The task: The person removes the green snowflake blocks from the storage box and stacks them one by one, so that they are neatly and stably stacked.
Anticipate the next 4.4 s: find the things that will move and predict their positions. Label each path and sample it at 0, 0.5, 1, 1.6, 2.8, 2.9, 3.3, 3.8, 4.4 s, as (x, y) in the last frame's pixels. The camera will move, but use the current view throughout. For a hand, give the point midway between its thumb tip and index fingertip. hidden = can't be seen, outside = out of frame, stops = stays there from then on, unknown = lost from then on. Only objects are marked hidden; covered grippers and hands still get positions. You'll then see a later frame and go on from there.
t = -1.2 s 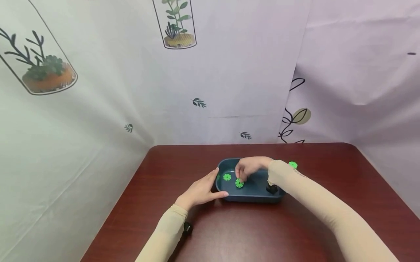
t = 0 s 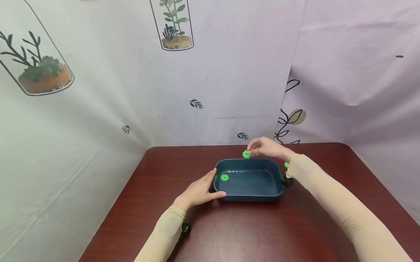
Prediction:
green snowflake block: (246, 154) (265, 145) (283, 146) (289, 157) (289, 164) stops
right hand: (247, 154) (266, 144) (284, 145) (290, 156) (292, 163) (292, 162) (283, 152) (253, 156) (237, 174)

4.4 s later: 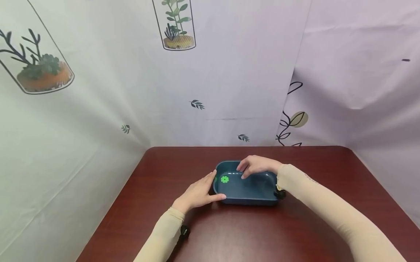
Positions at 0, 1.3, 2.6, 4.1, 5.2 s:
green snowflake block: (224, 179) (225, 181) (225, 178) (286, 138) (290, 163)
right hand: (237, 176) (223, 183) (226, 178) (288, 136) (292, 162)

